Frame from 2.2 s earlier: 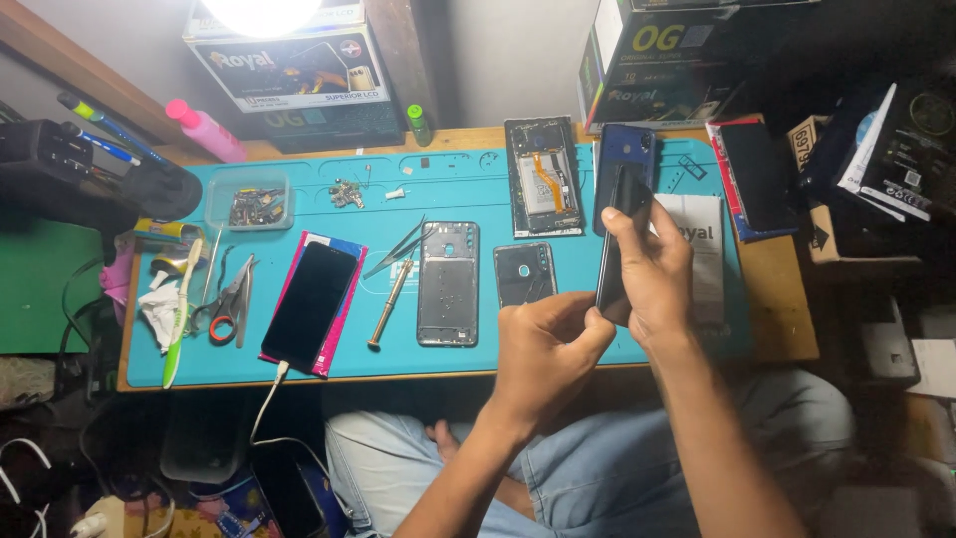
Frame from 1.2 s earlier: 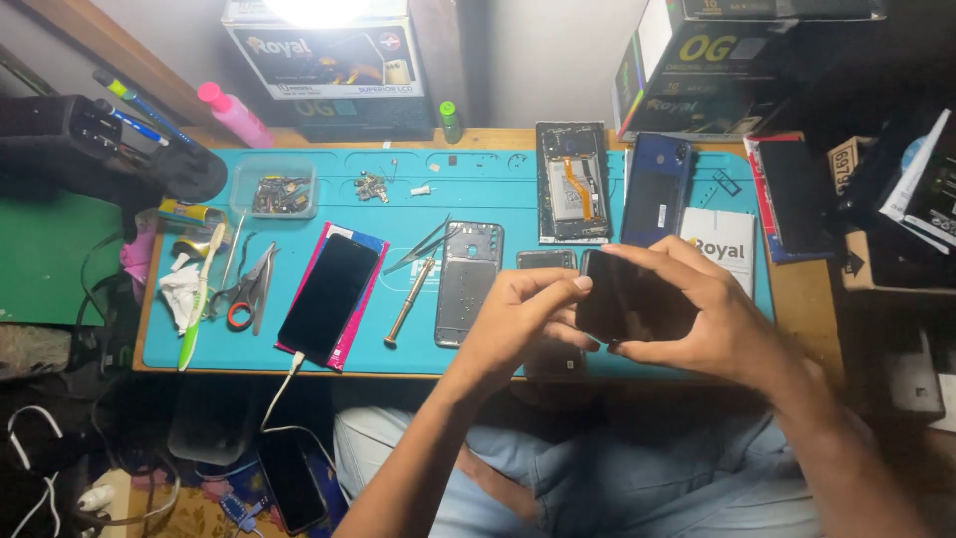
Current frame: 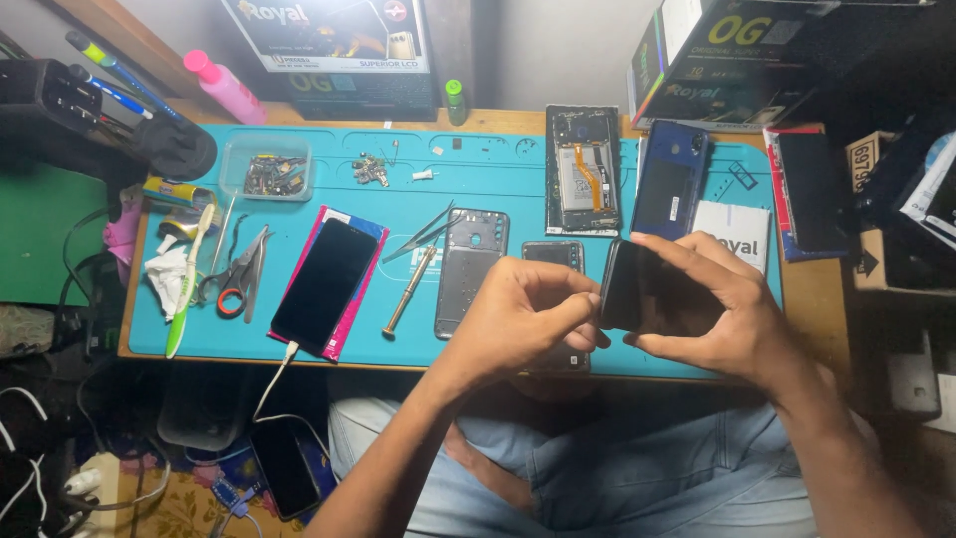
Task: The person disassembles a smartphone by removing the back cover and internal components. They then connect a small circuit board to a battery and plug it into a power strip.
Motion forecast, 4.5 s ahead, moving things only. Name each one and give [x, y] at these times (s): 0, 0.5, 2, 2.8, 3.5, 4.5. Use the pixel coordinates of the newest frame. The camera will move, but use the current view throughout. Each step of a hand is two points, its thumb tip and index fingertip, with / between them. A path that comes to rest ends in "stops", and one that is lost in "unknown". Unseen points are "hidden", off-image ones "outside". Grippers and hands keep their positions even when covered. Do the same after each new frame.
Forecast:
black smartphone body: [663, 291] [658, 294] [654, 287] [665, 275] [681, 262] [661, 298]
left hand: [595, 298]/[614, 318] [586, 314]/[601, 330] [605, 252]/[613, 247] [637, 281]/[647, 277] [652, 325]/[657, 293] [670, 385]/[662, 329]
right hand: [634, 339]/[635, 236] [631, 343]/[632, 240] [633, 272]/[666, 219] [654, 253]/[696, 209] [669, 241]/[702, 204] [707, 291]/[637, 234]

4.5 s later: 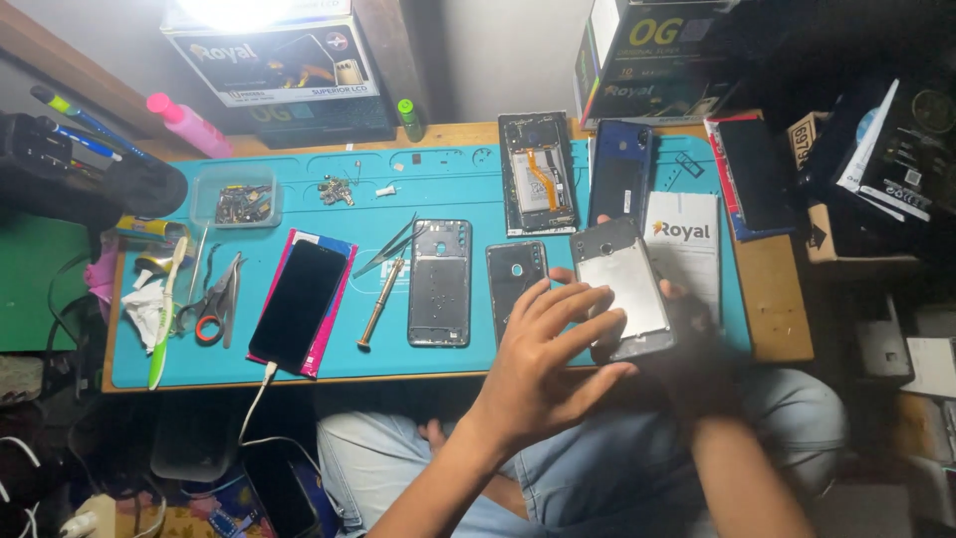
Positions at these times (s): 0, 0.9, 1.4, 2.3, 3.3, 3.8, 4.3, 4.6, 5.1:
black smartphone body: [623, 290] [591, 287] [584, 285] [609, 270] [647, 231] [633, 261] [624, 241] [634, 233] [633, 234]
dark phone back cover: [620, 288] [588, 287] [581, 285] [606, 269] [645, 231] [628, 258] [621, 238] [631, 230] [630, 230]
left hand: [634, 371]/[621, 318] [584, 260]/[583, 218] [586, 250]/[596, 201] [639, 229]/[635, 223] [661, 244]/[701, 216] [623, 320]/[632, 289] [569, 304]/[570, 300] [564, 298]/[565, 292] [554, 307]/[558, 292]
right hand: [668, 279]/[601, 232] [576, 315]/[608, 203] [560, 312]/[604, 215] [580, 308]/[631, 207] [650, 272]/[673, 200] [638, 244]/[622, 211] [619, 240]/[657, 187] [616, 239]/[667, 192] [623, 238]/[679, 190]

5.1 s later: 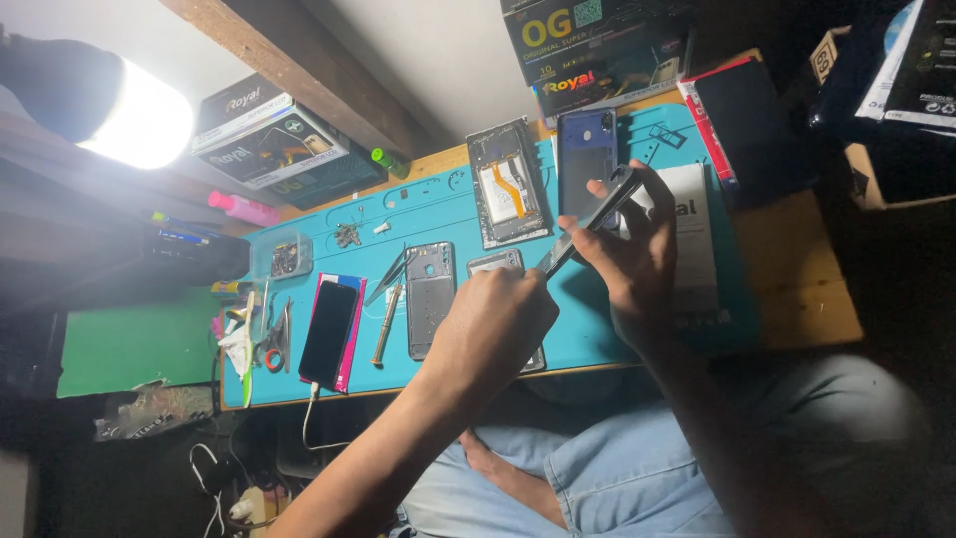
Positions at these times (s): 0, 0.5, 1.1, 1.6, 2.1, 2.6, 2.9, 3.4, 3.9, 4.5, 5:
black smartphone body: [587, 229] [592, 230] [594, 242] [593, 257] [643, 243] [673, 242] [658, 244] [648, 250] [657, 258] [559, 277] [538, 312]
dark phone back cover: [583, 226] [588, 227] [578, 239] [523, 247] [427, 285] [450, 304] [466, 303] [484, 305] [489, 308] [401, 293] [401, 293]
black phone battery with orange tab: hidden hidden hidden hidden [649, 227] [679, 224] [663, 225] [653, 231] [662, 240] [574, 272] [545, 334]
small round black fingerprint sensor: hidden hidden hidden hidden hidden [662, 269] [647, 271] [636, 277] [649, 299] [525, 276] [529, 277]
left hand: [522, 312]/[523, 298] [537, 319]/[539, 301] [585, 309]/[533, 254] [526, 291]/[510, 263] [405, 224]/[424, 260] [466, 232]/[472, 259] [506, 238]/[497, 264] [511, 248]/[523, 242] [488, 251]/[501, 249] [534, 308]/[516, 265] [498, 300]/[471, 248]
right hand: [572, 236]/[629, 173] [596, 210]/[633, 162] [620, 215]/[613, 165] [615, 240]/[615, 181] [678, 222]/[653, 184] [711, 218]/[664, 189] [691, 220]/[652, 191] [677, 225]/[645, 195] [667, 231]/[666, 206] [574, 263]/[578, 262] [550, 308]/[553, 265]

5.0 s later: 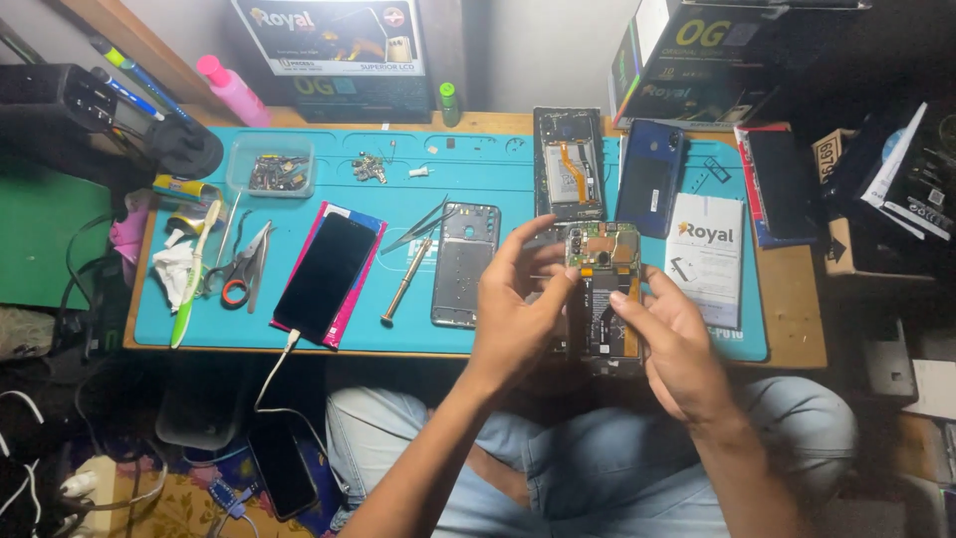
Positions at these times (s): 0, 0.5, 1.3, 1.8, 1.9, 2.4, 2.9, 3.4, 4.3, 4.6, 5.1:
black smartphone body: [605, 296] [604, 278] [609, 291] [599, 267] [599, 266] [606, 264] [608, 268] [615, 264] [615, 262] [616, 261] [616, 269]
black phone battery with orange tab: [608, 318] [607, 307] [607, 317] hidden hidden hidden hidden hidden hidden hidden [603, 294]
small round black fingerprint sensor: [603, 260] [600, 245] [602, 246] [603, 247] [604, 246] [613, 246] [618, 253] [626, 248] [621, 244] [620, 246] [615, 252]
left hand: [580, 275]/[559, 216] [605, 264]/[606, 259] [599, 270]/[604, 262] [610, 270]/[614, 260] [611, 270]/[615, 259] [624, 269]/[621, 256] [631, 273]/[622, 263] [613, 270]/[610, 260] [604, 248]/[603, 237] [600, 242]/[597, 229] [598, 247]/[589, 244]
right hand: [612, 295]/[609, 256] [623, 273]/[618, 231] [641, 268]/[624, 243] [636, 264]/[618, 235] [636, 264]/[617, 232] [642, 273]/[633, 288] [655, 285]/[638, 291] [659, 275]/[644, 258] [646, 260]/[638, 238] [646, 257]/[632, 247] [639, 256]/[625, 243]

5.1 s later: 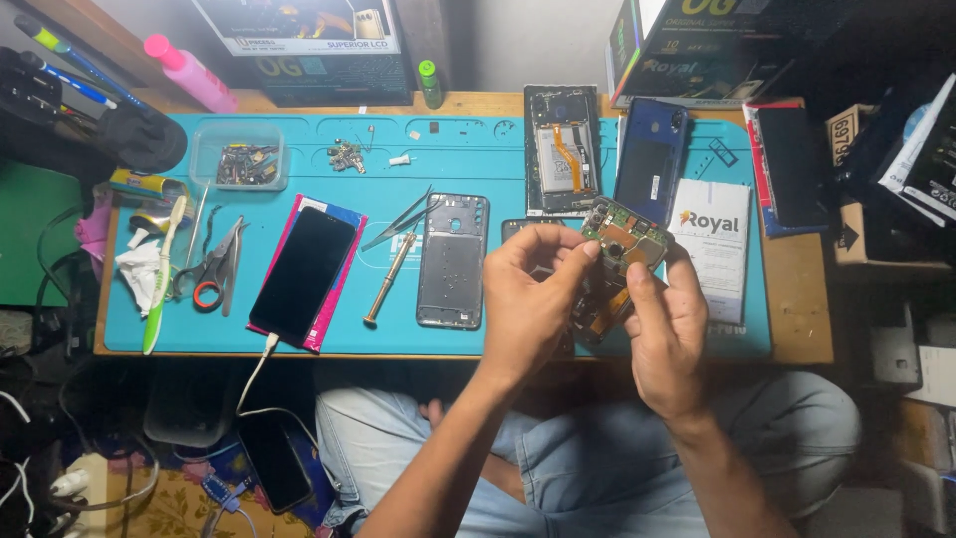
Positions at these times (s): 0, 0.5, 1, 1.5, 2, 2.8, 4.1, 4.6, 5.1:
black smartphone body: [614, 272] [617, 297] [621, 292] [626, 290] [603, 302] [585, 275] [603, 286] [598, 296] [600, 305]
black phone battery with orange tab: [600, 299] [610, 319] [620, 313] [622, 310] [602, 317] [590, 306] [602, 308] [602, 317] [600, 325]
small round black fingerprint sensor: [614, 253] [535, 257] [495, 278] hidden hidden hidden hidden hidden hidden
left hand: [595, 248]/[585, 244] [520, 266]/[518, 251] [482, 282]/[485, 270] [542, 292]/[549, 278] [548, 303]/[561, 280] [574, 257]/[576, 246] [549, 277]/[570, 259] [556, 294]/[567, 273] [569, 307]/[572, 281]
right hand: [639, 260]/[625, 244] [659, 263]/[646, 232] [663, 261]/[655, 226] [686, 252]/[664, 225] [644, 246]/[625, 246] [623, 251]/[597, 233] [670, 248]/[645, 218] [663, 256]/[647, 227] [651, 261]/[627, 233]

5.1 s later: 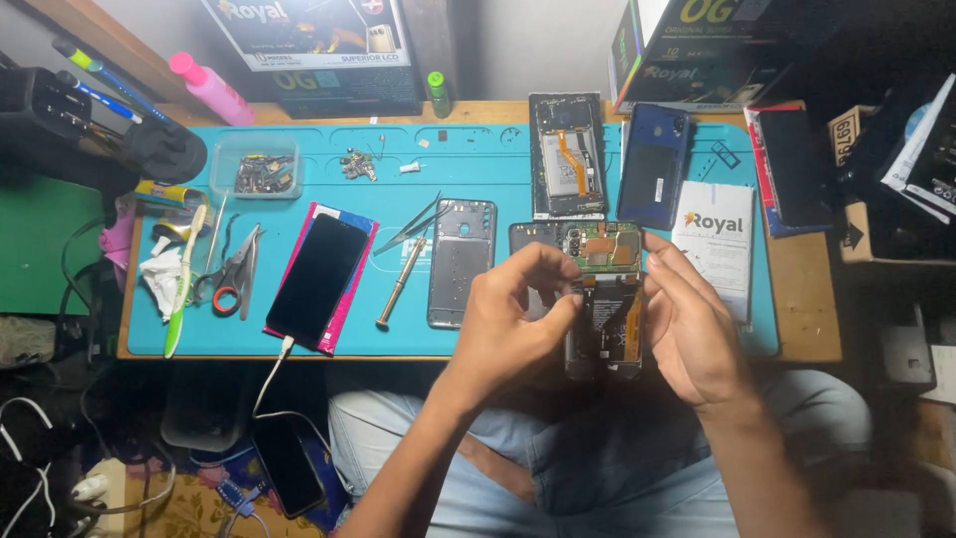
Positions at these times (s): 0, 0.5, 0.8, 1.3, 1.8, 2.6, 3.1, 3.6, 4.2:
black smartphone body: [603, 299] [642, 309] [731, 277] [728, 254] [701, 274] hidden hidden hidden hidden
black phone battery with orange tab: [605, 321] [500, 263] [489, 308] [513, 329] [467, 370] [296, 510] [320, 490] [322, 489] [277, 537]
small blue circuit board with cable: [235, 499] [235, 499] [235, 499] [235, 499] [235, 499] [235, 499] [252, 486] [243, 482] [223, 521]
left hand: [573, 302]/[576, 277] [464, 243]/[475, 222] [466, 294]/[463, 269] [495, 318]/[483, 300] [450, 362]/[448, 362] [251, 516]/[264, 507] [258, 495]/[249, 485] [235, 491]/[224, 499] [210, 530]/[221, 527]
right hand: [653, 258]/[630, 232] [702, 252]/[663, 233] [758, 244]/[754, 221] [726, 225]/[765, 191] [469, 356]/[456, 352] [304, 500]/[311, 489] [315, 482]/[319, 476] [316, 479]/[319, 473] [255, 515]/[263, 516]

